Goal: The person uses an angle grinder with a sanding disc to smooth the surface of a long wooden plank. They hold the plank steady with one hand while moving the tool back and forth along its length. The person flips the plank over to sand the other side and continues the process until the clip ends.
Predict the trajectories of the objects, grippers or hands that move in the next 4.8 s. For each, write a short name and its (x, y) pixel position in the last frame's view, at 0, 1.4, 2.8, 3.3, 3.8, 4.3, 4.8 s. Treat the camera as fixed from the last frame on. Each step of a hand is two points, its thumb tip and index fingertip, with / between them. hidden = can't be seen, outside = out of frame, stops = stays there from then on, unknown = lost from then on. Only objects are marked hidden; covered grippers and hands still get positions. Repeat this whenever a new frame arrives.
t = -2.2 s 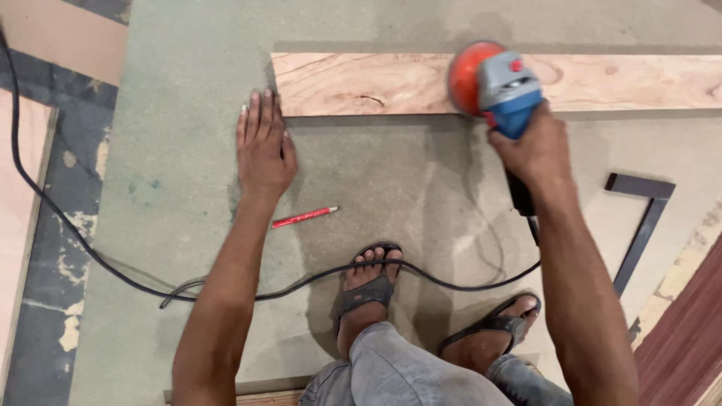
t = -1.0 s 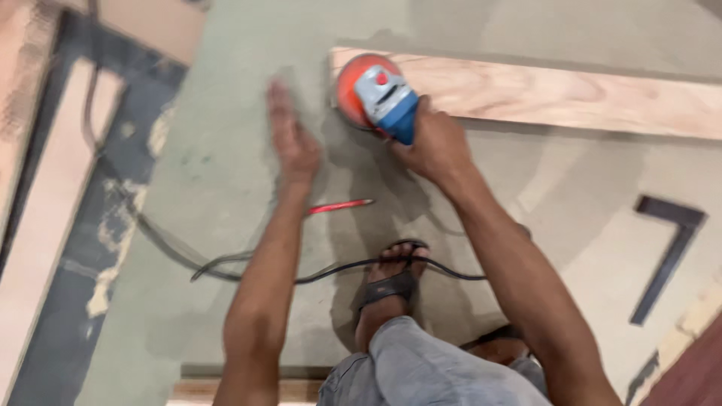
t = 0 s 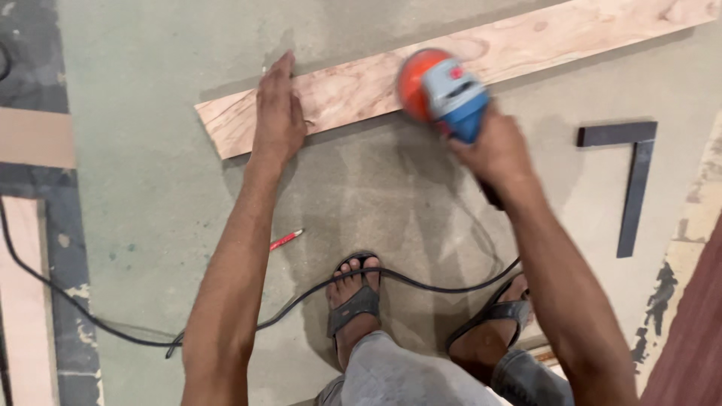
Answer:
blue angle grinder with orange disc: (459, 105) (534, 102) (274, 144) (429, 113) (302, 140) (356, 134) (511, 107)
long pale wooden plank: (479, 59) (449, 110) (399, 86) (414, 88) (420, 90) (414, 94) (434, 108)
left hand: (293, 97)/(286, 57) (325, 138)/(301, 112) (243, 150)/(226, 128) (237, 155)/(222, 132) (252, 151)/(235, 128) (236, 156)/(224, 137) (231, 164)/(221, 138)
right hand: (452, 144)/(482, 114) (506, 136)/(528, 112) (285, 182)/(306, 140) (419, 156)/(457, 115) (319, 182)/(338, 138) (361, 177)/(386, 139) (488, 147)/(533, 115)

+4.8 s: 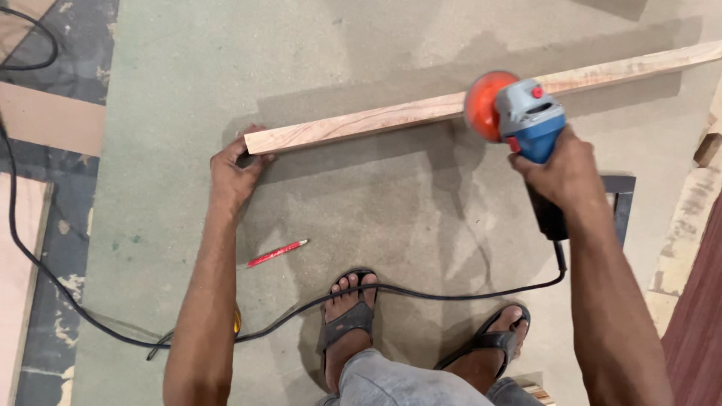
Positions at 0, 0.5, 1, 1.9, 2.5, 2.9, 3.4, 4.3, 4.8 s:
blue angle grinder with orange disc: (534, 127) (503, 122) (356, 147) (521, 120) (401, 145) (517, 134) (453, 131) (510, 138) (493, 137)
long pale wooden plank: (491, 99) (491, 94) (414, 112) (373, 120) (364, 120) (358, 128) (281, 151) (277, 153) (235, 175)
left hand: (275, 154)/(268, 130) (359, 139)/(341, 112) (277, 158)/(253, 139) (236, 167)/(212, 151) (267, 158)/(249, 137) (360, 144)/(343, 123) (278, 166)/(252, 147) (386, 146)/(376, 122) (363, 149)/(348, 127)
right hand: (512, 161)/(553, 136) (487, 157)/(521, 133) (365, 183)/(384, 146) (500, 153)/(536, 135) (406, 183)/(432, 149) (501, 171)/(539, 146) (449, 171)/(473, 133) (494, 173)/(531, 153) (480, 173)/(513, 143)

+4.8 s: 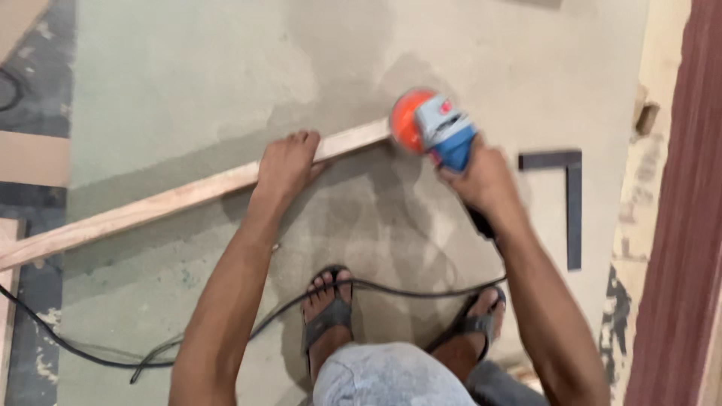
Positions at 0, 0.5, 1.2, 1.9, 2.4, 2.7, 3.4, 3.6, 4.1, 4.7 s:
blue angle grinder with orange disc: (449, 134) (379, 158) (383, 159) (536, 114) (490, 111) (444, 112) (367, 111) (312, 122) (257, 131) (273, 147)
long pale wooden plank: (201, 192) (184, 191) (183, 194) (227, 176) (367, 111) (362, 108) (431, 73) stops
left hand: (329, 157)/(311, 138) (292, 169)/(270, 152) (284, 171)/(266, 153) (241, 191)/(242, 159) (330, 156)/(320, 112) (269, 178)/(229, 129) (244, 193)/(226, 168) (235, 192)/(221, 166) stops
right hand: (440, 170)/(470, 138) (383, 195)/(407, 161) (392, 193)/(417, 156) (509, 140)/(531, 124) (471, 140)/(500, 124) (431, 143)/(459, 124) (364, 146)/(388, 112) (322, 156)/(339, 118) (271, 160)/(284, 126) (290, 179)/(300, 140)

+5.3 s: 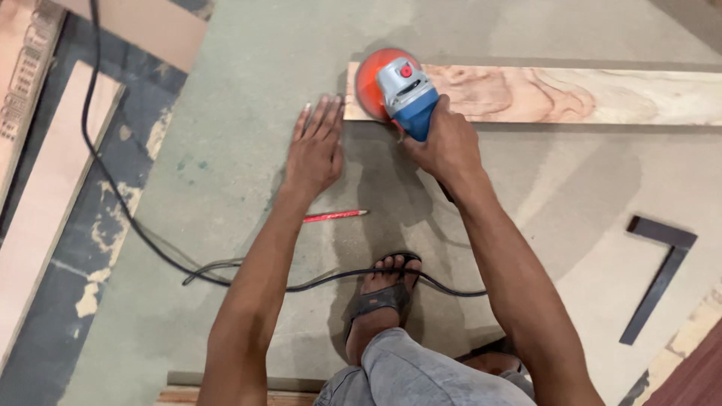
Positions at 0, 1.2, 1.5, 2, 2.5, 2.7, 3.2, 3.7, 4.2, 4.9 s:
blue angle grinder with orange disc: (411, 100) (421, 111) (414, 108) (550, 135) (632, 148) (603, 138) (413, 126) (440, 135) (581, 136) (413, 82)
left hand: (336, 144)/(341, 105) (334, 144)/(337, 108) (333, 142)/(338, 106) (332, 140)/(335, 107) (332, 141)/(335, 107) (329, 142)/(331, 108) (330, 141)/(332, 103) (326, 141)/(329, 102) (325, 141)/(328, 106) (315, 132)/(321, 93)
right hand: (410, 139)/(444, 110) (419, 150)/(451, 120) (409, 142)/(445, 117) (530, 166)/(572, 150) (601, 172)/(645, 168) (575, 161)/(610, 151) (417, 164)/(444, 134) (432, 170)/(465, 144) (554, 162)/(588, 148) (408, 120)/(442, 94)

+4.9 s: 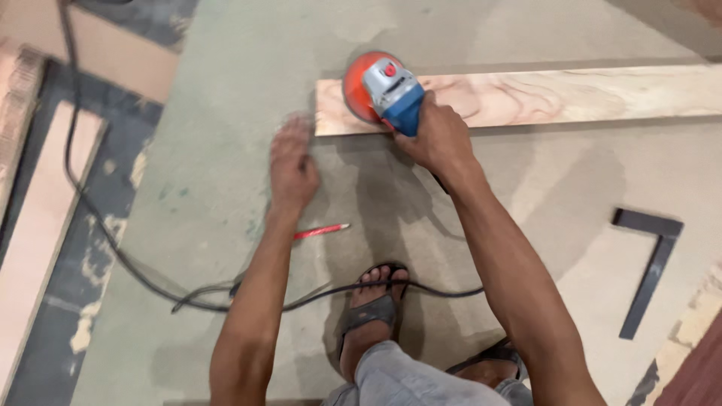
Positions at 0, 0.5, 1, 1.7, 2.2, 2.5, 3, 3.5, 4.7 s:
blue angle grinder with orange disc: (397, 98) (613, 113) (627, 126) (341, 132) (527, 140) (585, 141) (414, 150) (462, 156) (418, 149)
long pale wooden plank: (558, 96) (564, 104) (504, 115) (449, 115) (444, 115) (436, 118) (450, 116) (447, 109) (358, 140)
left hand: (306, 155)/(308, 117) (450, 91)/(446, 79) (375, 106)/(377, 95) (256, 164)/(235, 122) (367, 161)/(340, 115) (365, 169)/(351, 123) (304, 173)/(285, 135) (337, 168)/(319, 128) (300, 145)/(296, 112)
right hand: (396, 135)/(427, 106) (583, 142)/(622, 124) (599, 153)/(629, 146) (351, 172)/(372, 136) (507, 175)/(542, 158) (558, 168)/(588, 160) (409, 185)/(439, 157) (457, 195)/(488, 166) (416, 186)/(444, 160)

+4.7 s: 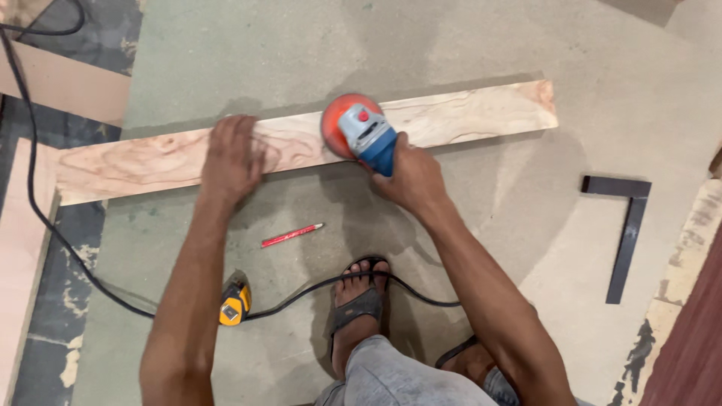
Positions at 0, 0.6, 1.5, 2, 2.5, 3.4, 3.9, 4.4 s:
blue angle grinder with orange disc: (372, 140) (445, 138) (534, 134) (414, 134) (530, 131) (517, 105) (592, 106) (533, 109)
long pale wooden plank: (316, 139) (304, 144) (296, 152) (329, 142) (309, 145) (323, 133) (327, 130) (292, 139)
left hand: (258, 150)/(248, 118) (317, 144)/(314, 116) (384, 167)/(383, 124) (339, 174)/(319, 133) (410, 177)/(402, 133) (426, 170)/(433, 135) (423, 169)/(433, 135) (392, 170)/(389, 130)
right hand: (375, 177)/(400, 147) (434, 172)/(471, 148) (517, 157)/(549, 142) (416, 168)/(442, 144) (516, 161)/(557, 142) (504, 138)/(545, 114) (569, 136)/(604, 126) (519, 139)/(551, 121)

